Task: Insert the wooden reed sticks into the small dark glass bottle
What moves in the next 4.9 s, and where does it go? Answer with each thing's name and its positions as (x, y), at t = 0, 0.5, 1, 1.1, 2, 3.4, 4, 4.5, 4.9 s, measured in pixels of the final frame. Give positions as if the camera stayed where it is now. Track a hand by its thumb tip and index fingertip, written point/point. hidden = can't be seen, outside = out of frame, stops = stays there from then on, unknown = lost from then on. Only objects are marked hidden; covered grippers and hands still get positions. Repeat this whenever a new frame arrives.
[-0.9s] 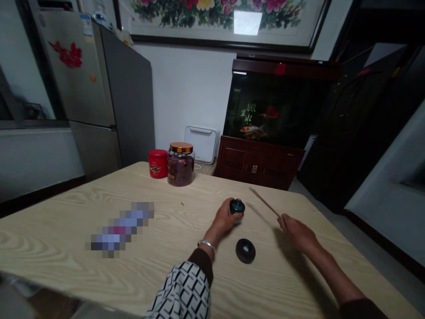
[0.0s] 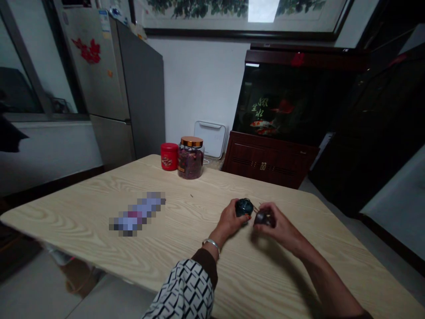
small dark glass bottle: (244, 210) (243, 210) (245, 211) (245, 211) (245, 211) (266, 231) (266, 231) (266, 231) (255, 221)
round dark lid: (264, 219) (249, 196) (248, 196) (248, 194) (249, 200) (271, 213) (271, 213) (271, 213) (251, 198)
left hand: (249, 217)/(242, 201) (250, 220)/(244, 203) (249, 220)/(245, 203) (249, 220)/(245, 202) (250, 220)/(244, 203) (267, 210)/(254, 243) (241, 158)/(240, 206) (242, 184)/(239, 203) unknown
right hand: (256, 224)/(257, 209) (247, 200)/(253, 193) (244, 202)/(250, 196) (241, 200)/(251, 195) (247, 197)/(252, 185) (315, 211)/(301, 247) (377, 180)/(354, 233) (295, 188)/(284, 209) (239, 198)/(253, 195)

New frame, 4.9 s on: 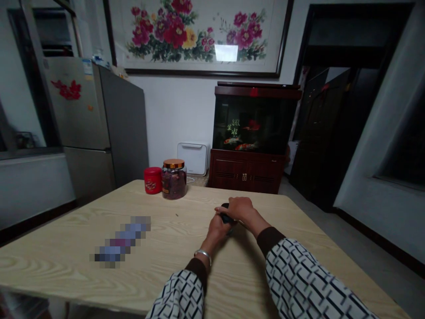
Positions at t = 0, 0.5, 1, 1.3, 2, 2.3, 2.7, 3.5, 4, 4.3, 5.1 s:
round dark lid: (226, 207) (226, 209) (226, 207) (225, 208) (244, 236) (239, 243) stops
wooden reed stick: hidden hidden hidden hidden hidden hidden (255, 229) (245, 184) (236, 192) stops
right hand: (217, 208)/(230, 205) (222, 215)/(221, 196) (223, 212)/(229, 203) (221, 216)/(223, 202) (239, 238)/(245, 229) (254, 231)/(255, 226) (263, 231)/(262, 234) (240, 189)/(242, 191) (231, 199)/(233, 202) (251, 218)/(252, 221) (259, 196)/(260, 198)

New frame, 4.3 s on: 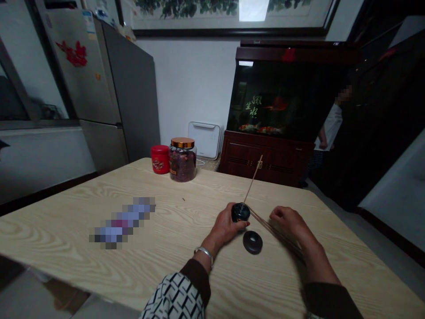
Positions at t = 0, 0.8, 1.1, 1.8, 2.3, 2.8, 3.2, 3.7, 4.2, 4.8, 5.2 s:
wooden reed stick: hidden (291, 190) (287, 183) (259, 183) (262, 183) (262, 183) (262, 183) (262, 183) hidden hidden hidden
wooden reed stick: hidden hidden hidden hidden hidden hidden (307, 188) (269, 182) (259, 183) hidden hidden
right hand: (271, 214)/(271, 218) (289, 191)/(288, 193) (285, 184)/(287, 186) (253, 192)/(253, 193) (273, 229)/(273, 228) unknown

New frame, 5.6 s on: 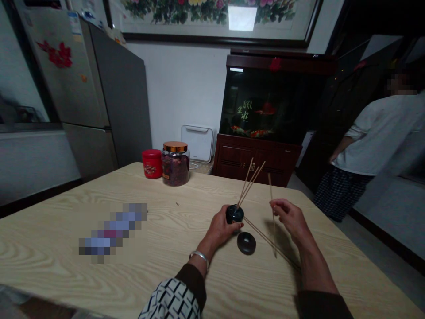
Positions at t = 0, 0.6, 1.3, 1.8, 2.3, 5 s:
wooden reed stick: (273, 213) (273, 181) (250, 185) hidden hidden hidden
wooden reed stick: hidden hidden hidden (260, 233) hidden (255, 184)
right hand: (272, 205)/(271, 204) (273, 179)/(275, 178) (246, 196)/(246, 197) (262, 234)/(260, 232) unknown

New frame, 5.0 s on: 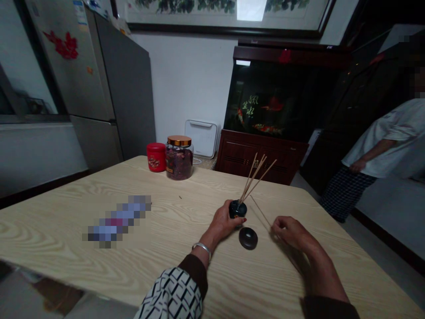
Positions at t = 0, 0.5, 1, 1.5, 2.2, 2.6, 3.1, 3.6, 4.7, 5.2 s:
small dark glass bottle: (238, 211) (238, 211) (238, 211) (238, 211) (238, 210) (238, 201) (238, 195) stops
wooden reed stick: hidden (292, 187) (270, 176) (254, 179) hidden hidden hidden hidden hidden hidden
left hand: (245, 220)/(238, 205) (245, 220)/(238, 205) (245, 220)/(238, 204) (244, 220)/(238, 206) (243, 222)/(237, 203) (232, 217)/(226, 195) (230, 215)/(231, 201) (241, 203)/(237, 183) (238, 199)/(235, 148) (240, 201)/(231, 187)

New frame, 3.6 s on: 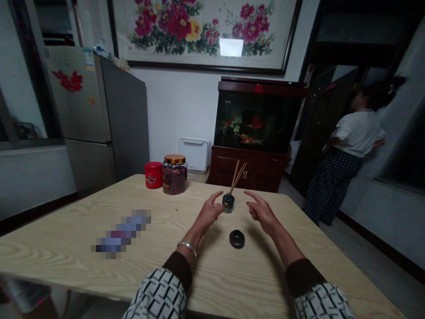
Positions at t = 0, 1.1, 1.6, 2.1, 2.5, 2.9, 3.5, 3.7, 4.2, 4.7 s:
small dark glass bottle: (228, 203) (228, 203) (228, 203) (228, 203) (225, 214) stops
round dark lid: (237, 238) (237, 238) (237, 238) (237, 238) (237, 238) (237, 238) (232, 195) (226, 200) (228, 202) (227, 205)
bunch of wooden reed sticks: (237, 176) (237, 176) (237, 176) (243, 187) (249, 198) (247, 223) (245, 227) stops
left hand: (226, 207)/(224, 193) (218, 199)/(217, 167) (228, 208)/(221, 197) (232, 207)/(227, 198) (230, 218)/(225, 206) (229, 223)/(224, 209) stops
right hand: (247, 203)/(245, 192) (271, 193)/(267, 167) (237, 199)/(237, 194) unknown

